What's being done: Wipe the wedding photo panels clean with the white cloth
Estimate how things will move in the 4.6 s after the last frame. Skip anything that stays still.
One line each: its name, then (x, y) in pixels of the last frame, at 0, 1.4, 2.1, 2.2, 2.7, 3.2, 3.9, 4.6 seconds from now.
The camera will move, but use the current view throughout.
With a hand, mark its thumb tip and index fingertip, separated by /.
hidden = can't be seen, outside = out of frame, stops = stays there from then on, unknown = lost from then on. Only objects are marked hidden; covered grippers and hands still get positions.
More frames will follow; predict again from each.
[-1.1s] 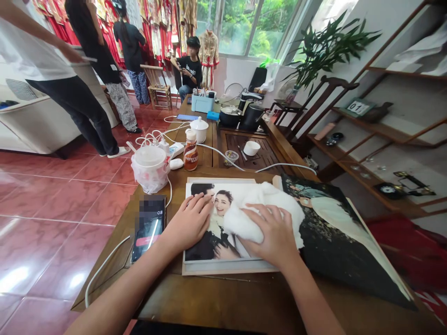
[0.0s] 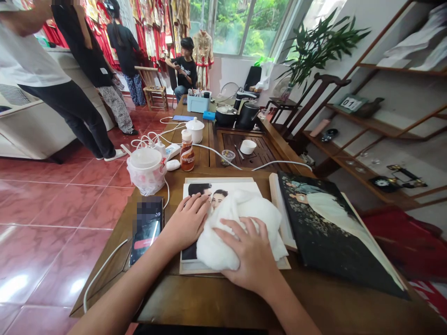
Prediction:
white cloth: (240, 228) (238, 230) (254, 226) (240, 228) (276, 231) (256, 229) (274, 231) (267, 211)
right hand: (220, 267)/(214, 232) (218, 265)/(211, 232) (232, 257)/(228, 229) (215, 264)/(214, 231) (251, 254)/(249, 231) (227, 259)/(229, 231) (250, 255)/(247, 231) (240, 227)/(242, 208)

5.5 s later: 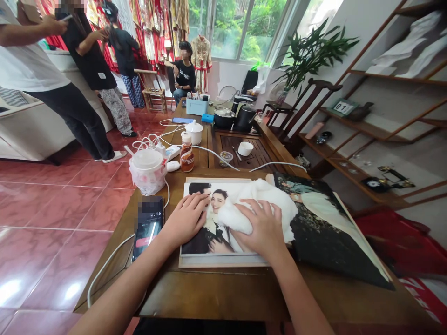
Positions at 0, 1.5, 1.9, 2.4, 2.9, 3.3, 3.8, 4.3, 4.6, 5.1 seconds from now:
white cloth: (259, 207) (253, 208) (255, 220) (253, 210) (254, 206) (254, 219) (258, 205) (256, 214) (261, 204) (254, 210)
right hand: (234, 225)/(234, 208) (224, 219)/(228, 203) (228, 238)/(229, 218) (234, 231)/(219, 210) (230, 219)/(223, 203) (222, 246)/(221, 226) (228, 212)/(227, 200) (227, 235)/(224, 219) (230, 213)/(228, 203) (227, 231)/(224, 216)

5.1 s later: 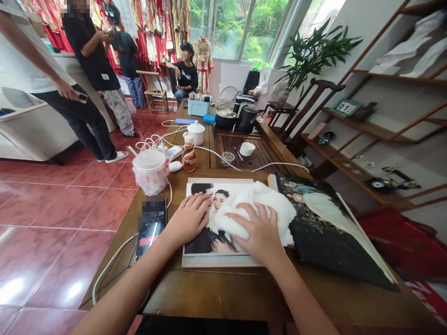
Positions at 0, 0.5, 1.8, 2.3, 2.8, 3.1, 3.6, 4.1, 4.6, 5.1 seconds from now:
white cloth: (256, 211) (248, 224) (245, 226) (251, 219) (259, 214) (252, 223) (256, 210) (252, 215) (254, 230) (251, 221)
right hand: (229, 232)/(226, 217) (224, 255)/(219, 234) (257, 206)/(256, 197) (228, 245)/(224, 216) (237, 231)/(230, 208) (231, 252)/(223, 227) (235, 228)/(228, 209) (230, 238)/(224, 216) (240, 263)/(226, 234) (231, 250)/(222, 224)

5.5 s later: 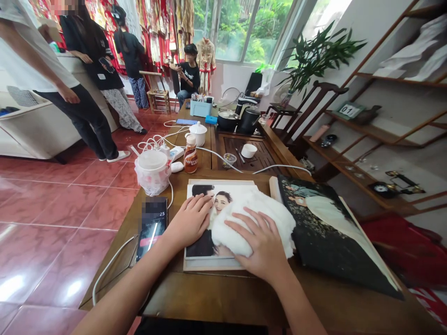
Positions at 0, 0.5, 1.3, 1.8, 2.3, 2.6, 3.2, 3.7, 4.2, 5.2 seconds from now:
white cloth: (254, 222) (257, 233) (263, 231) (260, 214) (259, 218) (259, 218) (257, 213) (257, 226) (257, 219) (251, 229)
left hand: (211, 216)/(216, 205) (209, 215)/(216, 205) (207, 213)/(209, 198) (206, 215)/(208, 199) (207, 215)/(212, 201) (208, 215)/(212, 201) (208, 217)/(216, 204) stops
right hand: (234, 247)/(226, 223) (234, 258)/(226, 236) (234, 249)/(230, 227) (233, 229)/(231, 210) (234, 234)/(230, 215) (233, 234)/(230, 216) (232, 227)/(228, 211) (232, 249)/(228, 228) (231, 237)/(228, 218) (229, 250)/(222, 229)

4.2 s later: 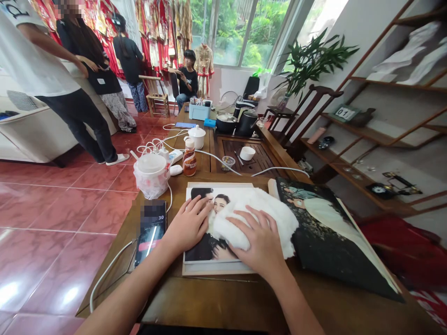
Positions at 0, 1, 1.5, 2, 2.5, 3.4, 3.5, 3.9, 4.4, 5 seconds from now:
white cloth: (256, 221) (250, 231) (249, 233) (260, 215) (252, 232) (255, 219) (255, 219) (250, 224) stops
right hand: (231, 239)/(227, 220) (229, 253)/(221, 232) (227, 259)/(219, 235) (234, 228)/(232, 212) (229, 255)/(223, 232) (223, 232)/(227, 223) (224, 227)/(228, 220) (217, 241)/(222, 230) stops

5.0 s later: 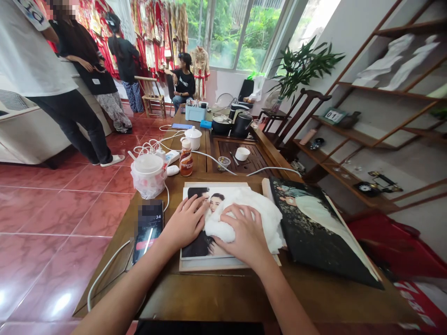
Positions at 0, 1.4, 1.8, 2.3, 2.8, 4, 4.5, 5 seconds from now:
white cloth: (244, 219) (253, 213) (251, 228) (253, 207) (253, 214) (253, 217) (250, 209) (251, 227)
right hand: (215, 236)/(220, 225) (228, 227)/(225, 215) (229, 252)/(221, 235) (227, 222)/(225, 209) (230, 233)/(226, 218) (230, 240)/(225, 221) (225, 226)/(223, 212) (231, 252)/(221, 234)

